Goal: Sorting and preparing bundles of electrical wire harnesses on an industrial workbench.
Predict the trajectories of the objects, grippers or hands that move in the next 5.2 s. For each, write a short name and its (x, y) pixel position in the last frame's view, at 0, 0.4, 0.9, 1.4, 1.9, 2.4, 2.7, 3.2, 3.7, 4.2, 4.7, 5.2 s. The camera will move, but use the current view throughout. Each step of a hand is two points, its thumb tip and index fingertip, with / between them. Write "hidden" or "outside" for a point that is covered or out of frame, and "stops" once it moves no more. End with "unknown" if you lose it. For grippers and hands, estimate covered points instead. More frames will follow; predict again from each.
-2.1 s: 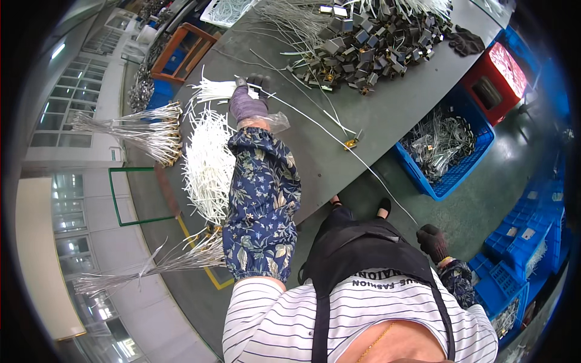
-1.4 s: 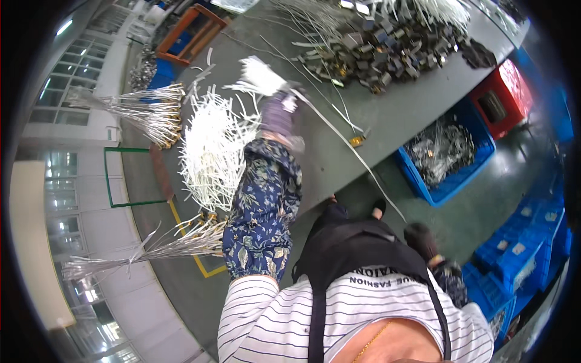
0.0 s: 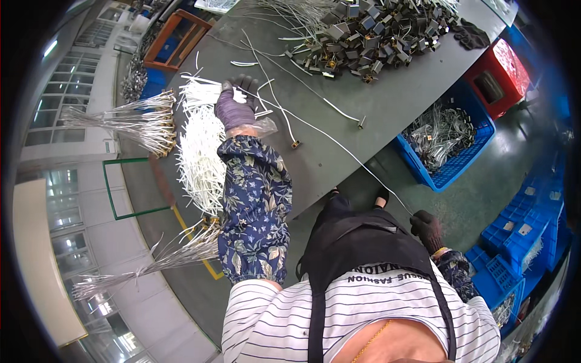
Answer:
bunch of short white sleeves: (211, 93) (214, 93) (265, 108) (262, 117) (254, 121) (322, 92) (324, 100) (242, 76) (258, 97) (289, 112) (268, 109) (319, 96)
long wire with connector: (340, 145) (322, 139) (307, 126) (291, 92) (276, 96) (276, 96) (276, 96) hidden hidden hidden hidden hidden
long wire with connector: hidden hidden hidden hidden hidden (345, 109) (370, 154) (349, 146) (323, 140) (272, 93) (278, 90) (278, 90)
left hand: (223, 83)/(231, 80) (234, 89)/(244, 87) (263, 107)/(267, 107) (277, 124)/(281, 128) (265, 129)/(272, 133) (335, 101)/(345, 108) (342, 105)/(354, 111) (260, 69)/(268, 69) (284, 98)/(293, 102) (299, 125)/(297, 130) (280, 114)/(287, 123) (336, 100)/(344, 102)
right hand: (414, 219)/(413, 221) (415, 219)/(414, 221) (365, 163)/(366, 156) (339, 147)/(342, 125) (347, 102)/(346, 90) (359, 189)/(360, 181) (415, 231)/(413, 237) (420, 231)/(419, 240) (405, 208)/(404, 211) (318, 137)/(323, 139) (342, 44)/(342, 34) (400, 230)/(404, 234)

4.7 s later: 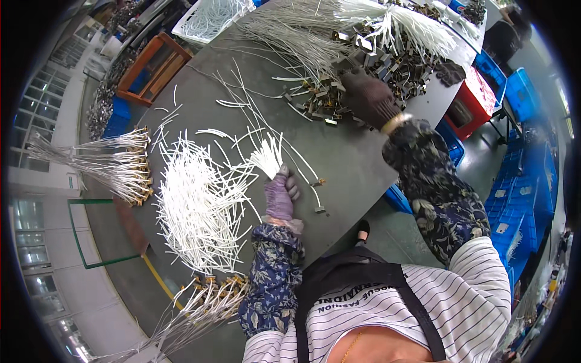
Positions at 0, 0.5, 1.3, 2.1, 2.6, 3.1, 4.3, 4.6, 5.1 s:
bunch of short white sleeves: (270, 159) (324, 145) (251, 134) (316, 173) (356, 134) (256, 143) (287, 167) (309, 157) (317, 162)
long wire with connector: hidden (357, 184) (345, 199) (280, 113) hidden hidden hidden hidden hidden
long wire with connector: hidden hidden hidden hidden (374, 141) (348, 190) (299, 132) hidden hidden
left hand: (284, 165)/(291, 174) (343, 149)/(348, 150) (272, 129)/(276, 128) (326, 190)/(322, 190) (363, 133)/(359, 124) (279, 138)/(285, 135) (304, 180)/(303, 183) (330, 164)/(331, 165) (333, 162)/(339, 163)
right hand: (350, 91)/(350, 80) (400, 260)/(404, 262) (419, 263)/(422, 265) (349, 184)/(348, 167) (382, 192)/(378, 184) (420, 265)/(418, 262) (354, 117)/(350, 108) (371, 141)/(373, 125) (385, 163)/(383, 156)

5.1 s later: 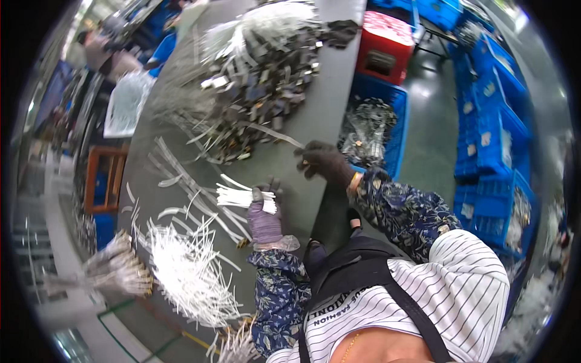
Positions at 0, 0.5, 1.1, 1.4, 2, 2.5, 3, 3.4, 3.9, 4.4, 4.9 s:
bunch of short white sleeves: (242, 196) (217, 180) (184, 207) (179, 207) (253, 194) (211, 216) (274, 187) (219, 187) (197, 192) (225, 208) (237, 199)
long wire with connector: (268, 131) (303, 196) (292, 209) (286, 213) (210, 190) (216, 184) hidden hidden hidden hidden hidden
long wire with connector: hidden hidden hidden hidden hidden hidden (297, 186) (315, 208) (304, 214) (270, 214) hidden
left hand: (255, 189)/(264, 185) (233, 177)/(239, 176) (197, 193)/(203, 189) (198, 194)/(204, 190) (264, 201)/(263, 204) (228, 215)/(236, 218) (287, 183)/(295, 181) (237, 176)/(247, 173) (212, 183)/(220, 180) (247, 208)/(248, 209) (249, 204)/(252, 212)
right hand: (305, 162)/(302, 157) (412, 238)/(415, 242) (408, 226)/(410, 227) (406, 224)/(410, 225) (296, 217)/(296, 197) (253, 164)/(246, 157) (370, 216)/(370, 222) (418, 235)/(419, 237) (413, 227)/(414, 228) (356, 212)/(354, 212) (257, 126)/(257, 104)

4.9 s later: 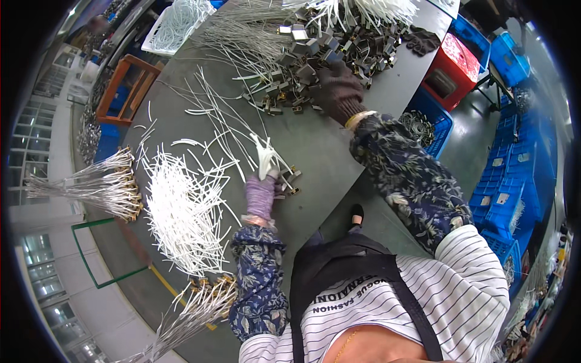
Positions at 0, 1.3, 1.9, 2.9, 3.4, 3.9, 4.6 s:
bunch of short white sleeves: (265, 158) (292, 130) (270, 158) (239, 133) (318, 160) (277, 153) (291, 139)
long wire with connector: hidden hidden hidden (339, 186) (325, 162) (261, 150) hidden
left hand: (276, 167)/(275, 176) (309, 135)/(316, 135) (275, 171)/(265, 173) (257, 122)/(265, 121) (329, 169)/(328, 170) (287, 167)/(284, 170) (310, 136)/(316, 134)
right hand: (316, 93)/(323, 72) (408, 246)/(406, 241) (301, 99)/(302, 76) (414, 251)/(416, 252) (404, 237)/(405, 238) (331, 177)/(337, 154) (408, 243)/(410, 250)

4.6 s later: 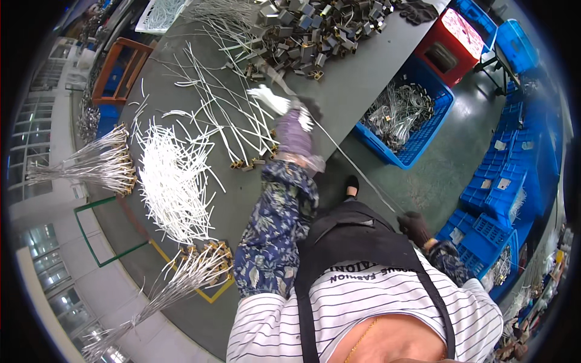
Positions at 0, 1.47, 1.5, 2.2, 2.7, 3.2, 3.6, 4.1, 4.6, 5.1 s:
bunch of short white sleeves: (275, 102) (280, 124) (288, 130) (303, 149) (257, 128) (257, 116) (195, 99) (308, 142) (238, 114) (274, 90)
long wire with connector: (336, 145) (328, 169) (334, 171) (311, 131) (234, 123) hidden hidden hidden hidden hidden
long wire with connector: hidden hidden hidden hidden hidden (289, 116) (310, 150) (258, 104) hidden hidden
left hand: (294, 98)/(301, 97) (292, 128)/(302, 130) (309, 139)/(318, 140) (319, 151)/(323, 141) (271, 136)/(268, 141) (276, 112)/(285, 115) (210, 88)/(221, 87) (320, 150)/(317, 146) (259, 123)/(265, 126) (291, 89)/(299, 91)
right hand: (400, 217)/(402, 225) (410, 211)/(413, 214) (409, 211)/(412, 214) (392, 219)/(397, 215) (295, 159)/(293, 144) (344, 197)/(346, 193) (398, 222)/(400, 226) (339, 166)/(338, 153) (310, 78)/(312, 62) (405, 224)/(407, 225)

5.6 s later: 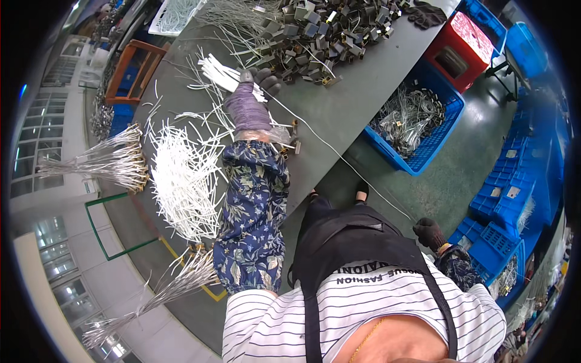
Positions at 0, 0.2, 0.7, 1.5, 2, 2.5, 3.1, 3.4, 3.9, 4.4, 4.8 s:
bunch of short white sleeves: (224, 76) (273, 90) (297, 120) (271, 98) (244, 93) (290, 128) (312, 131) (309, 117) (227, 100) (283, 109) (245, 118)
long wire with connector: (334, 151) (334, 146) (261, 107) hidden hidden hidden hidden hidden hidden hidden hidden
long wire with connector: hidden hidden hidden (335, 137) (325, 137) (270, 121) hidden hidden hidden hidden hidden
long wire with connector: hidden hidden hidden hidden hidden hidden (341, 122) (354, 148) (340, 148) (343, 134) (329, 140)
left hand: (243, 72)/(252, 71) (298, 96)/(306, 96) (307, 133)/(305, 138) (290, 95)/(299, 95) (269, 86)/(276, 84) (299, 137)/(297, 143) (326, 138)/(331, 138) (323, 118)/(330, 120) (241, 90)/(250, 88) (304, 115)/(306, 116) (257, 113)/(267, 110)
right hand: (415, 227)/(417, 230) (411, 227)/(413, 229) (328, 158)/(330, 144) (409, 242)/(410, 241) (408, 229)/(409, 227) (340, 172)/(345, 152) (365, 185)/(361, 177) (415, 251)/(412, 251) (411, 233)/(411, 231) (416, 231)/(417, 230) (412, 234)/(412, 232)

